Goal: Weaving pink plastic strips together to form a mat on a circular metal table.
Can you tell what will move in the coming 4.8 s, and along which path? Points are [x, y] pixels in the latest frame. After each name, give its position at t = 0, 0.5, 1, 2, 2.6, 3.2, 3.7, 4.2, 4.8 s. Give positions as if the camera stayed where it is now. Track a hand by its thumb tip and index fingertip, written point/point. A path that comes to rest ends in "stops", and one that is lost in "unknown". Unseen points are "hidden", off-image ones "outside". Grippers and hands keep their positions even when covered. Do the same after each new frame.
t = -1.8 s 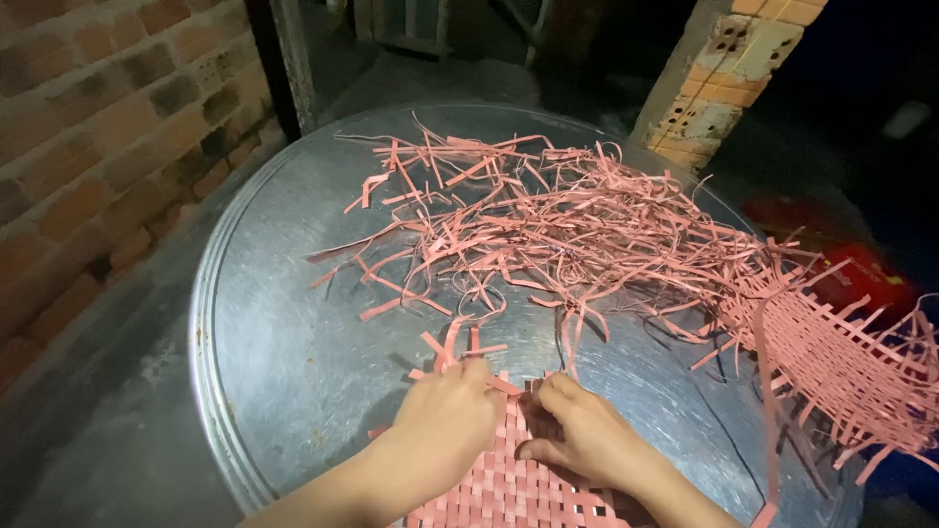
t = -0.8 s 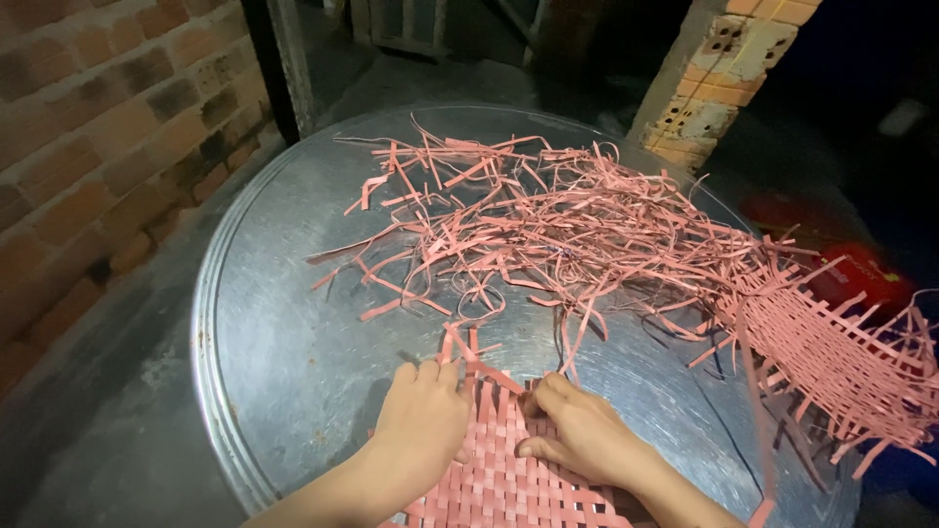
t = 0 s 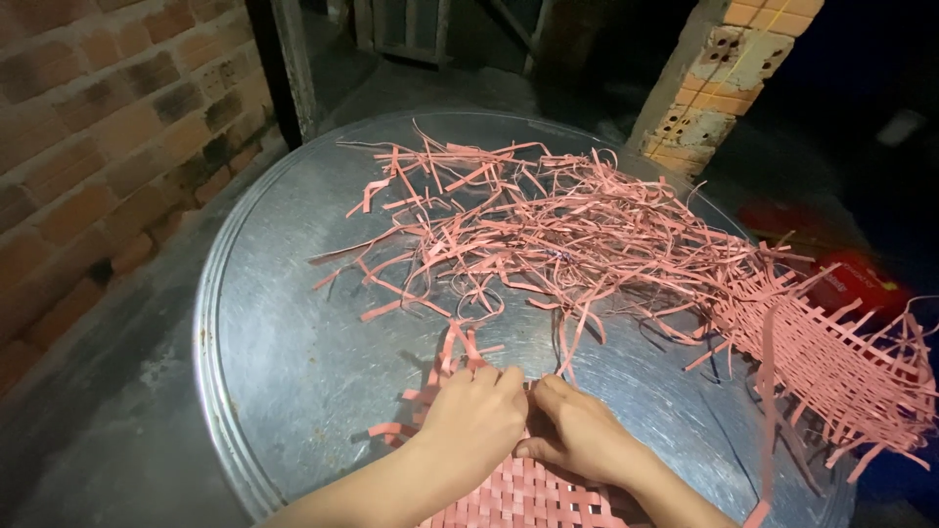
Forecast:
left hand: [498, 421]/[502, 417] [479, 436]/[501, 389] [484, 431]/[505, 400] [497, 419]/[514, 405] [490, 421]/[502, 403] [516, 446]/[502, 405] [518, 448]/[501, 406] [511, 452]/[500, 408] [520, 451]/[503, 407]
right hand: [512, 452]/[543, 419] [516, 452]/[525, 384] [511, 454]/[528, 405] [509, 449]/[537, 417] [515, 453]/[541, 421] [528, 472]/[548, 423] [527, 469]/[546, 415] [527, 469]/[546, 416] [535, 464]/[565, 419]

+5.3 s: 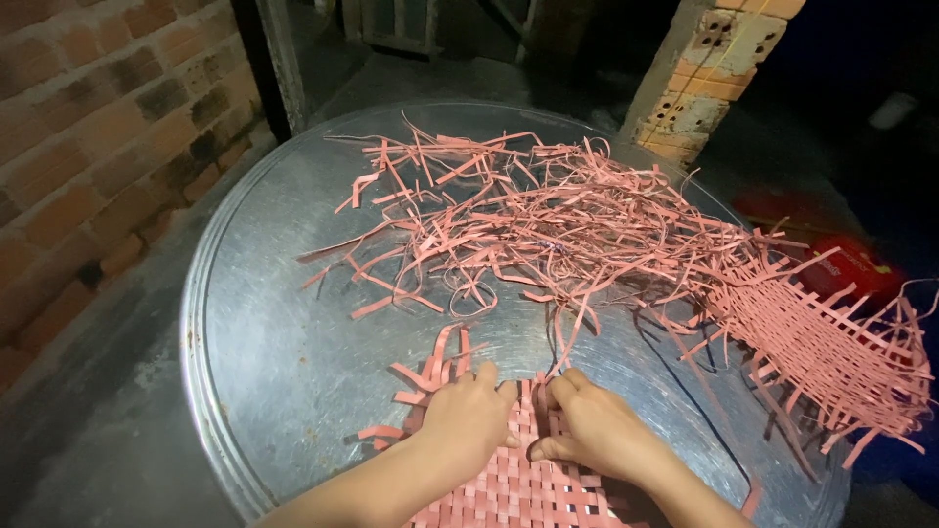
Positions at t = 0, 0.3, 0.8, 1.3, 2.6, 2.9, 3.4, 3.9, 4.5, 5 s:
left hand: [516, 448]/[497, 400] [487, 437]/[496, 405] [508, 445]/[511, 354] [474, 422]/[504, 363] [526, 410]/[504, 418] [547, 390]/[508, 410] [475, 371]/[494, 380] [480, 381]/[488, 391] [469, 389]/[483, 385] [455, 392]/[465, 402]
right hand: [531, 461]/[555, 414] [522, 418]/[528, 404] [526, 413]/[513, 417] [516, 409]/[510, 414] [527, 419]/[498, 413] [513, 402]/[499, 426] [505, 399]/[494, 398] [505, 399]/[500, 403] [503, 396]/[494, 401] [506, 396]/[495, 396]

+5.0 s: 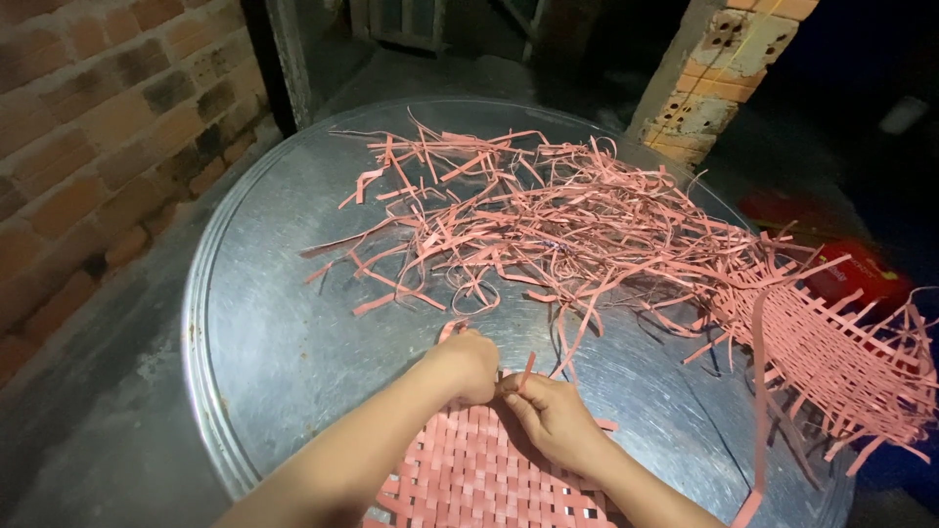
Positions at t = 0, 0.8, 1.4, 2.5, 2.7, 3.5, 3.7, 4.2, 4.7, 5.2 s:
left hand: [458, 389]/[467, 400] [468, 400]/[469, 405] [480, 399]/[478, 412] [469, 391]/[480, 398] [460, 390]/[479, 399] [466, 403]/[471, 415] [478, 398]/[479, 413] [467, 388]/[476, 389] [451, 397]/[465, 403] [450, 386]/[464, 401]
right hand: [508, 395]/[497, 395] [518, 394]/[509, 404] [519, 394]/[508, 404] [516, 395]/[506, 404] [518, 395]/[506, 402] [512, 397]/[492, 385] [509, 400]/[490, 384] [506, 405]/[490, 403] [509, 406]/[483, 393] [509, 404]/[498, 376]

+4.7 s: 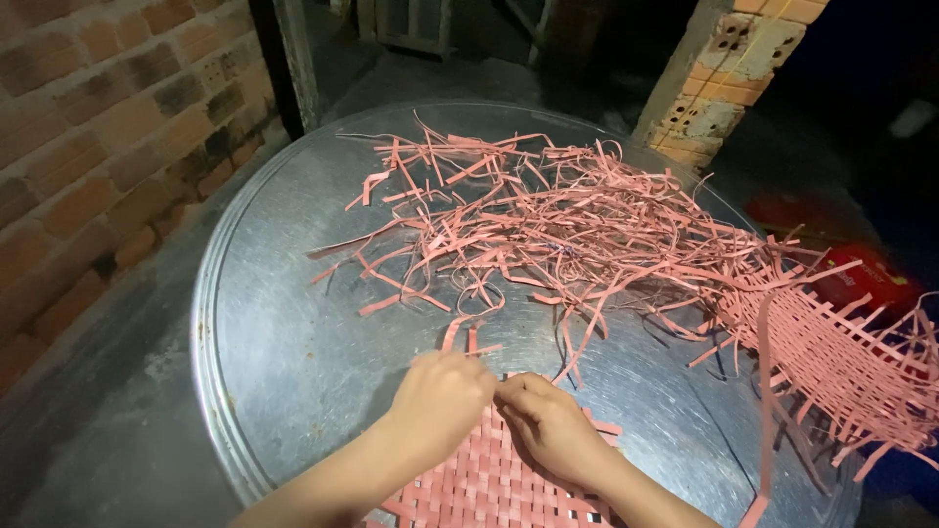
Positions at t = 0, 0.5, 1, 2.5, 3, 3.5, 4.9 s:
pink woven plastic mat: [491, 469] [490, 465] [490, 466] [471, 472] stops
left hand: [454, 398]/[467, 404] [453, 386]/[466, 402] [474, 425]/[471, 398] [456, 401]/[468, 394] [442, 407]/[438, 378] [500, 325]/[483, 349] [466, 366]/[464, 364]
right hand: [512, 407]/[486, 394] [512, 405]/[501, 377] [521, 407]/[507, 379] [488, 412]/[487, 409] [476, 397]/[472, 390] [481, 398]/[474, 394] [484, 404]/[499, 408]

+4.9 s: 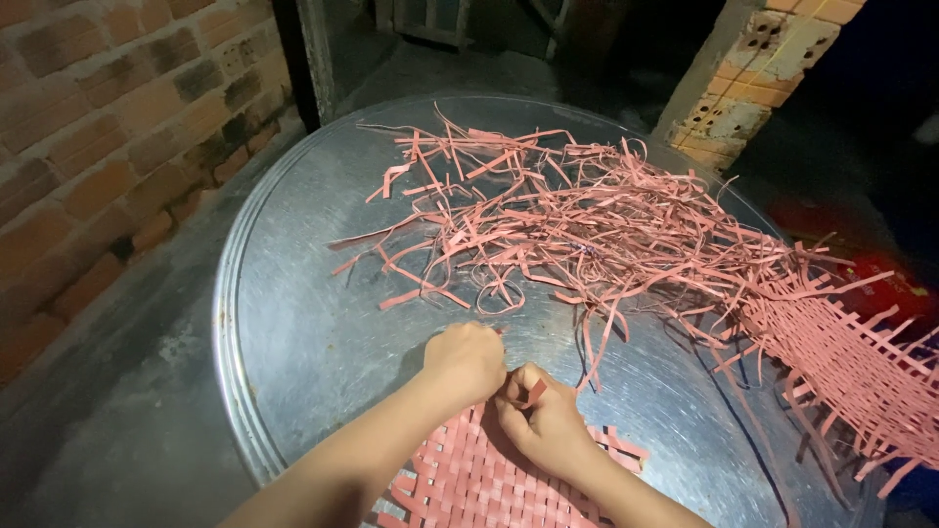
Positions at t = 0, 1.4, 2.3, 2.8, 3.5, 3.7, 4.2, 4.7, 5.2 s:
left hand: [488, 363]/[485, 361] [492, 381]/[514, 381] [452, 397]/[465, 402] [494, 399]/[513, 397] [463, 373]/[469, 391] [483, 390]/[464, 383] [478, 391]/[467, 377] [488, 318]/[471, 358] [462, 360]/[476, 367]
right hand: [506, 402]/[521, 407] [509, 402]/[522, 401] [497, 400]/[492, 399] [518, 407]/[508, 403] [507, 395]/[510, 387] [495, 398]/[483, 388] [490, 400]/[484, 377] [493, 398]/[490, 396] [498, 399]/[492, 398]

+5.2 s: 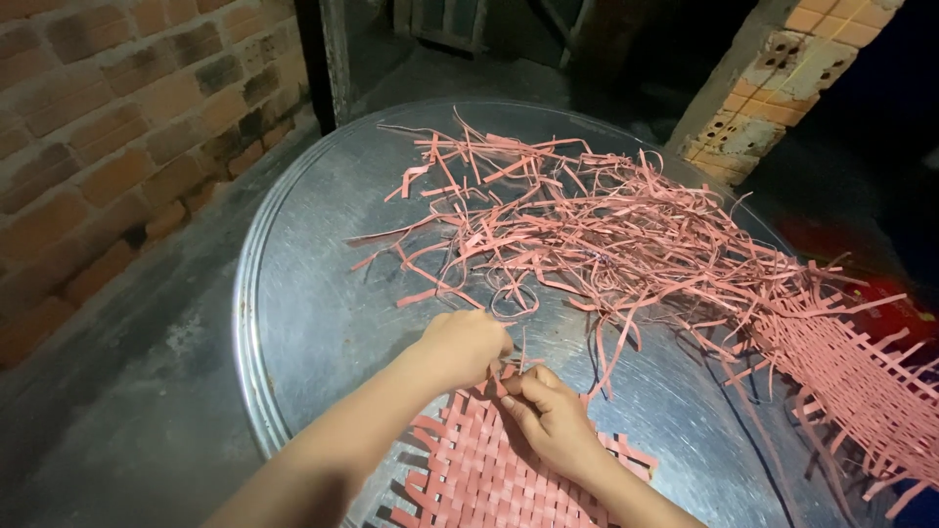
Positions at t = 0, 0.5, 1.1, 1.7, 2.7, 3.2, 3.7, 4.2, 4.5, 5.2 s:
left hand: [476, 361]/[490, 369] [496, 371]/[493, 369] [502, 377]/[499, 351] [476, 383]/[494, 367] [503, 350]/[496, 376] [461, 362]/[485, 366] [466, 403]/[464, 420] [467, 415]/[463, 434] [491, 383]/[504, 370] [492, 491]/[460, 396]
right hand: [510, 401]/[504, 400] [507, 402]/[498, 397] [506, 400]/[497, 398] [506, 401]/[499, 401] [505, 400]/[503, 400] [507, 400]/[496, 388] [511, 396]/[499, 392] [513, 394]/[499, 386] [526, 402]/[494, 385] [559, 433]/[569, 426]

